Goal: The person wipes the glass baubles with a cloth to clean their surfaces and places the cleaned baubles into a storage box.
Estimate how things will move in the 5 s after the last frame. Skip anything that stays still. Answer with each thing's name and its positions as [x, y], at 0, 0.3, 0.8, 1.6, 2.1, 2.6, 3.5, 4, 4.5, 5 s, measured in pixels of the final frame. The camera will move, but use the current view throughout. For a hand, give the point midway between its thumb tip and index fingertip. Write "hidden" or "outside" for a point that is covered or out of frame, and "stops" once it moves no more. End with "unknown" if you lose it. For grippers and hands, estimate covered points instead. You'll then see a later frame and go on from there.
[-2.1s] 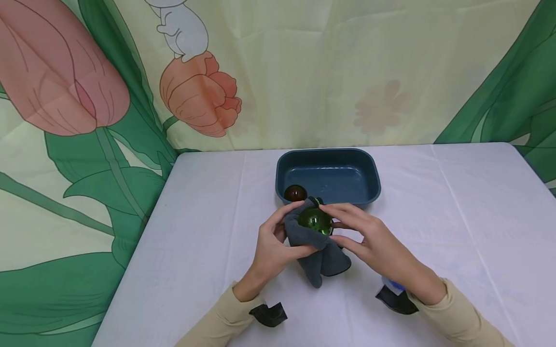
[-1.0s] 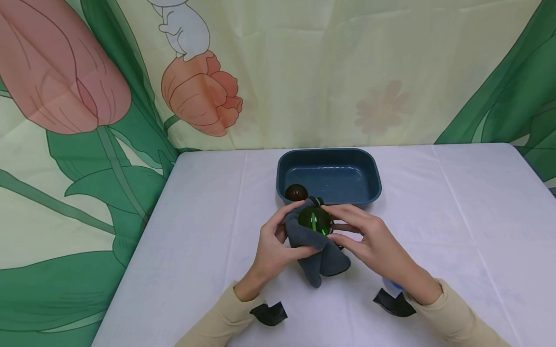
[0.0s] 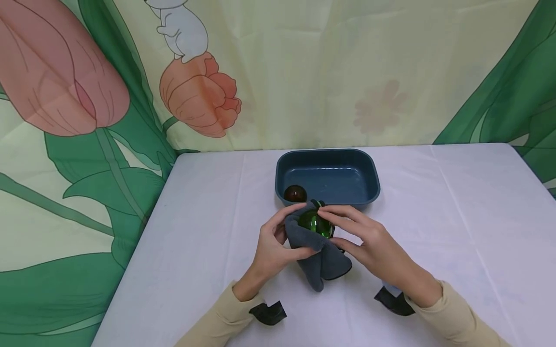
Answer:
dark gray cloth: [318, 253] [317, 252] [314, 254] [316, 252] [316, 252] [315, 250] [309, 243] [298, 240] stops
green glass bauble: [314, 225] [314, 224] [313, 226] [313, 223] [314, 223] [314, 220] [314, 207] [325, 174] [325, 178] [328, 186]
left hand: [314, 226] [313, 226] [311, 227] [312, 225] [313, 223] [312, 221] [304, 214] [293, 220] stops
right hand: [330, 232] [331, 229] [326, 238] [328, 229] [327, 231] [327, 225] [321, 211] [327, 177] [327, 179] [328, 186]

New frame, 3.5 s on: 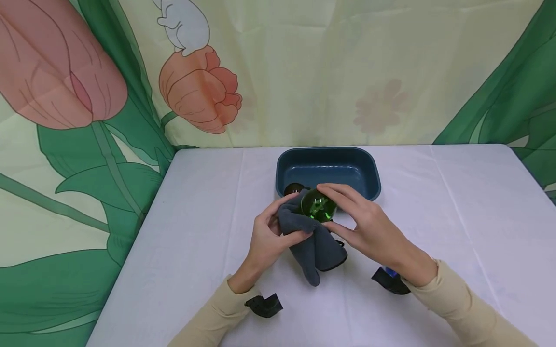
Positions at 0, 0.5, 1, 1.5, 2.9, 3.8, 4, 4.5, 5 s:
dark gray cloth: [311, 242] [300, 239] [297, 240] [297, 240] [303, 244] stops
green glass bauble: [318, 205] [328, 172] [326, 176] [329, 184] [358, 189] stops
blue glass bauble: [393, 273] [393, 273] [393, 273] [393, 273] [393, 273] [393, 273] [393, 273] [406, 267] [384, 244]
left hand: [307, 213] [295, 219] [292, 221] [292, 222] [305, 225] [300, 220] stops
right hand: [325, 210] [330, 176] [329, 178] [329, 185] [356, 203] [390, 268] [393, 277] [390, 278] [372, 252]

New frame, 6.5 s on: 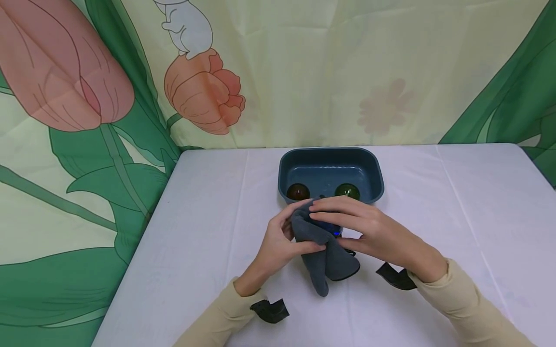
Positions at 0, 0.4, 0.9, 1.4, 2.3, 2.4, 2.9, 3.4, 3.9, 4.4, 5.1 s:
blue glass bauble: [326, 226] [324, 224] [319, 220] stops
right hand: [326, 232] [324, 231] [330, 225] [330, 221] [333, 223] [333, 221] [328, 224] [333, 223] [335, 222] [330, 223] [331, 227]

